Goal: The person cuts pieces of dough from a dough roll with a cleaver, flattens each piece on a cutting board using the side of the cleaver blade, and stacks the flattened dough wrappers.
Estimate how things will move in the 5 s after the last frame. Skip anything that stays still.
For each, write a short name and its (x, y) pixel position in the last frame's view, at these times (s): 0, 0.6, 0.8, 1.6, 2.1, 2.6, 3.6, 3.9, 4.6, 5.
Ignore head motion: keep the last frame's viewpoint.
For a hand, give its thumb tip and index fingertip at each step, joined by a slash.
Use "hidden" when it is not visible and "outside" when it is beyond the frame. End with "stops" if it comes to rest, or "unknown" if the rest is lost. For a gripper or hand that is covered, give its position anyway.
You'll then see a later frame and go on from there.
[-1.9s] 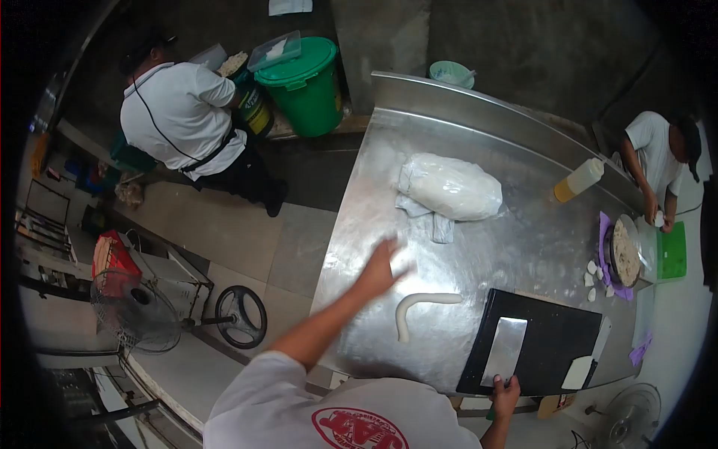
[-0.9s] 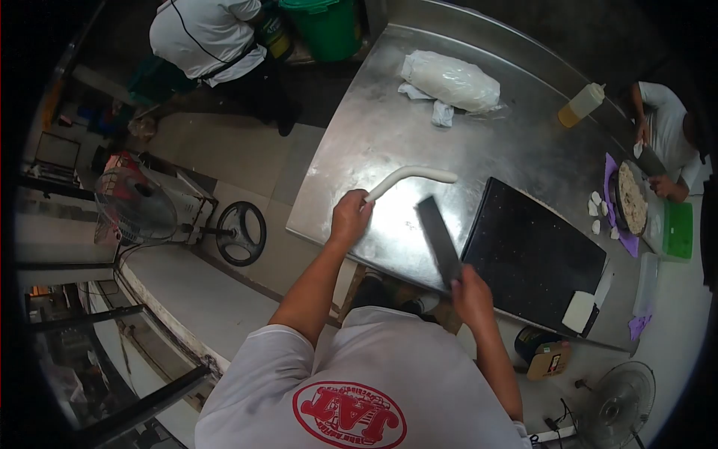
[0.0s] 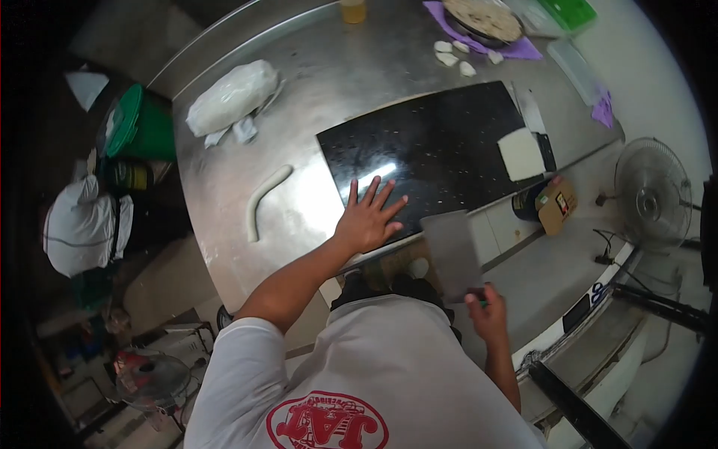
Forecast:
cleaver with green handle: (454, 260) (454, 214) (401, 245) (409, 246) (414, 252) (425, 250) (405, 217) (391, 227) (510, 216) (514, 170)
dough piece / round wrapper: hidden hidden hidden hidden (396, 199) (396, 199) (405, 215) (390, 228) (485, 104) (485, 104)
left hand: (400, 228)/(403, 197) (443, 216)/(450, 183) (422, 243)/(444, 219) (419, 249)/(445, 231) (428, 259)/(451, 239) (440, 256)/(460, 233) (416, 186)/(424, 156) (389, 212)/(397, 192) (476, 104)/(469, 96) (375, 212)/(371, 205)
right hand: (467, 295)/(471, 294) (461, 238)/(461, 243) (407, 260)/(413, 263) (403, 270)/(423, 262) (411, 273)/(433, 258) (424, 270)/(446, 252) (392, 247)/(412, 241) (389, 256)/(402, 246) (513, 251)/(516, 246) (509, 191)/(504, 195)

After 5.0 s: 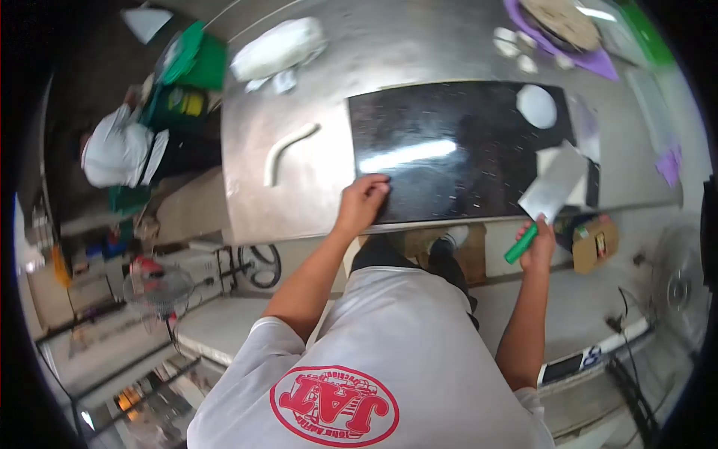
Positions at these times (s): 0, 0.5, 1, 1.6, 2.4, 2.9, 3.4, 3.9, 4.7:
cleaver with green handle: (551, 191) (316, 203) (336, 240) (551, 190) (413, 244) (421, 240) (442, 229) (452, 225) (409, 198)
long thin dough roll: (280, 146) (284, 160) (294, 165) stops
left hand: (385, 188)/(385, 180) (276, 195)/(270, 194) (280, 202)/(278, 202) (452, 218)/(470, 186) (422, 245)/(453, 232) (434, 244)/(463, 231) (457, 236)/(483, 219) (468, 231)/(495, 211) (398, 197)/(403, 179)
right hand: (538, 211)/(533, 213) (337, 229)/(342, 225) (364, 261)/(368, 254) (543, 211)/(534, 217) (406, 258)/(426, 251) (413, 260)/(444, 250) (428, 257)/(454, 256) (443, 249)/(469, 242) (398, 231)/(415, 231)

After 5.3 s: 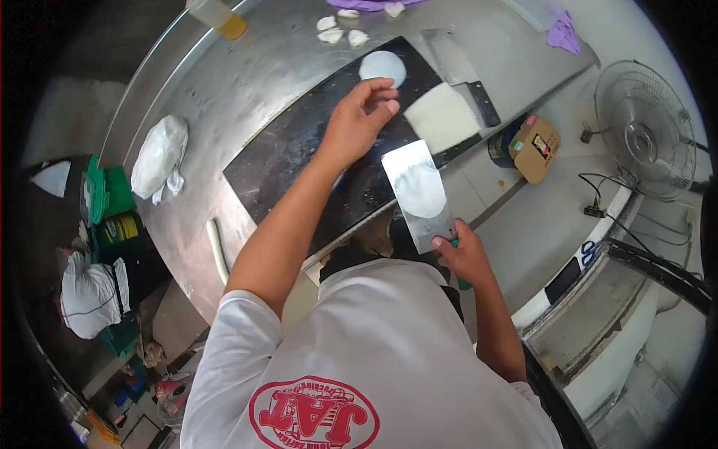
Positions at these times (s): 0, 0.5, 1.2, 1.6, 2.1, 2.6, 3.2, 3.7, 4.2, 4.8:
cleaver with green handle: (421, 202) (444, 195) (473, 138) (357, 201) (221, 290) (341, 266) (417, 166) (341, 224) (340, 229) (347, 250)
dough piece / round wrapper: (421, 191) (448, 185) (373, 71) stops
left hand: (396, 108)/(395, 91) (447, 182)/(443, 166) (330, 185)/(323, 170) (236, 278)/(219, 283) (229, 287)/(224, 290) (270, 253)/(267, 255) (353, 206)/(346, 170) (358, 216)/(371, 180) (352, 227)/(374, 196) (361, 258)/(380, 230)
right hand: (435, 239)/(446, 235) (456, 229)/(464, 227) (466, 171)/(463, 170) (368, 235)/(368, 232) (249, 296)/(247, 291) (366, 293)/(377, 285) (419, 191)/(420, 196) (350, 239)/(364, 233) (343, 256)/(367, 237) (352, 271)/(372, 256)

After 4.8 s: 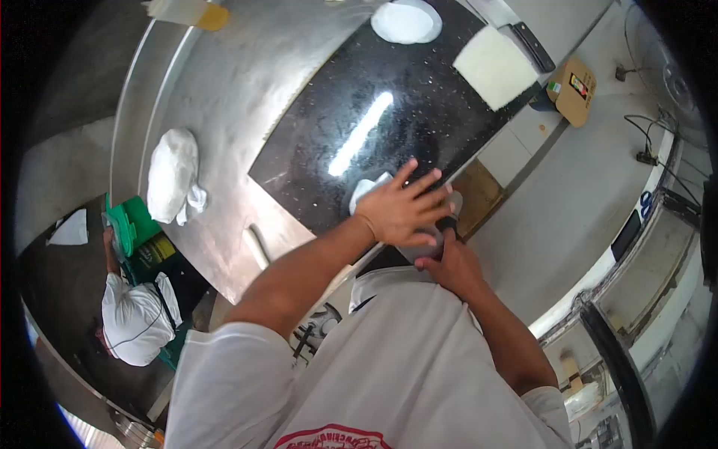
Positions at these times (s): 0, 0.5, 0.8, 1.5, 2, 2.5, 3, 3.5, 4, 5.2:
cleaver with green handle: (413, 233) (413, 233) (431, 174) (372, 218) (486, 172) (495, 92) (325, 266) (305, 285) (554, 195) (409, 193)
long thin dough roll: (257, 249) (257, 249) (257, 249) (257, 249) (257, 249) (257, 249) (258, 264) (257, 247) stops
dough piece / round wrapper: (361, 196) (361, 196) (361, 196) (377, 217) (434, 53) (400, 25) stops
left hand: (432, 243)/(448, 206) (431, 231)/(445, 191) (447, 158)/(458, 113) (361, 214)/(353, 193) (428, 50)/(407, 26) (345, 216)/(338, 207) (277, 284)/(271, 286) (261, 289)/(265, 285) (415, 219)/(405, 169) (420, 204)/(439, 162)
right hand: (421, 256)/(439, 233) (420, 254)/(438, 222) (440, 199)/(462, 174) (388, 250)/(401, 229) (508, 214)/(515, 202) (509, 124)/(506, 127) (359, 285)/(360, 277) (341, 292)/(340, 284) (543, 239)/(538, 229) (419, 227)/(437, 202)

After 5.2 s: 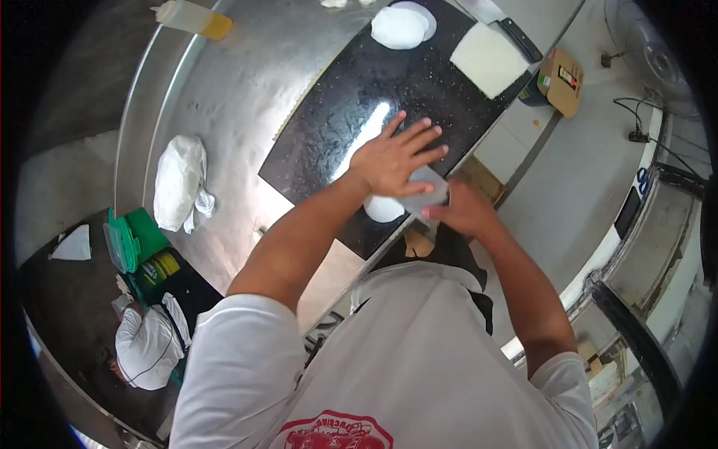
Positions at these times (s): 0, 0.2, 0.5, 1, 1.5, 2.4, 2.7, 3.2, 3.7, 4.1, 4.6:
cleaver with green handle: (417, 183) (414, 226) (417, 174) (420, 179) (429, 187) (368, 206) (383, 219) (479, 156) (488, 87) (360, 229) (307, 281)
long thin dough roll: (258, 237) (258, 237) (258, 237) (258, 237) (258, 237) (258, 237) (258, 237) (258, 237) (258, 237) (280, 255) (266, 245)
dough piece / round wrapper: (384, 208) (384, 208) (384, 208) (384, 208) (384, 208) (380, 200) (394, 216) (416, 56) (377, 40) stops
left hand: (429, 191)/(444, 150) (429, 232)/(445, 194) (433, 167)/(444, 127) (438, 170)/(446, 130) (443, 172)/(452, 133) (364, 200)/(357, 171) (377, 208)/(375, 193) (395, 42)/(382, 21) (339, 210)/(330, 200) (294, 275)/(283, 280) (270, 282)/(265, 278)
right hand: (430, 216)/(445, 192) (421, 246)/(438, 218) (425, 211)/(446, 178) (432, 218)/(447, 187) (439, 213)/(453, 179) (383, 238)/(400, 219) (403, 245)/(414, 228) (506, 194)/(509, 182) (496, 116)/(495, 123) (390, 259)/(391, 252) (345, 286)/(340, 278)

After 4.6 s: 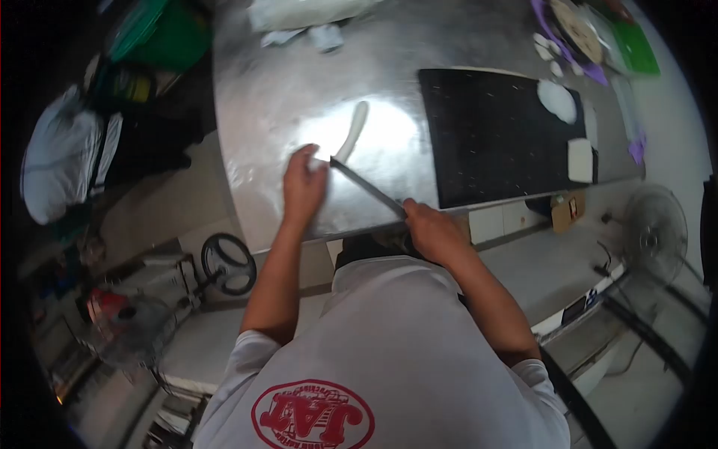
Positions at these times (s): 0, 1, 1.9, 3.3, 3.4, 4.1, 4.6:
cleaver with green handle: (371, 189) (518, 191) (499, 197) (513, 197) (489, 208) (477, 174) (486, 195)
dough piece / round wrapper: (319, 158) hidden (460, 184) (460, 184) (460, 183) (462, 177) (481, 209)
left hand: (322, 161)/(319, 153) (518, 200)/(530, 175) (511, 203)/(530, 189) (529, 199)/(544, 180) (504, 215)/(523, 195) (488, 151)/(499, 127) (505, 193)/(510, 190)
right hand: (417, 219)/(414, 208) (519, 216)/(515, 212) (493, 218)/(500, 212) (509, 215)/(515, 207) (484, 230)/(490, 215) (464, 203)/(478, 202) (491, 230)/(491, 223)

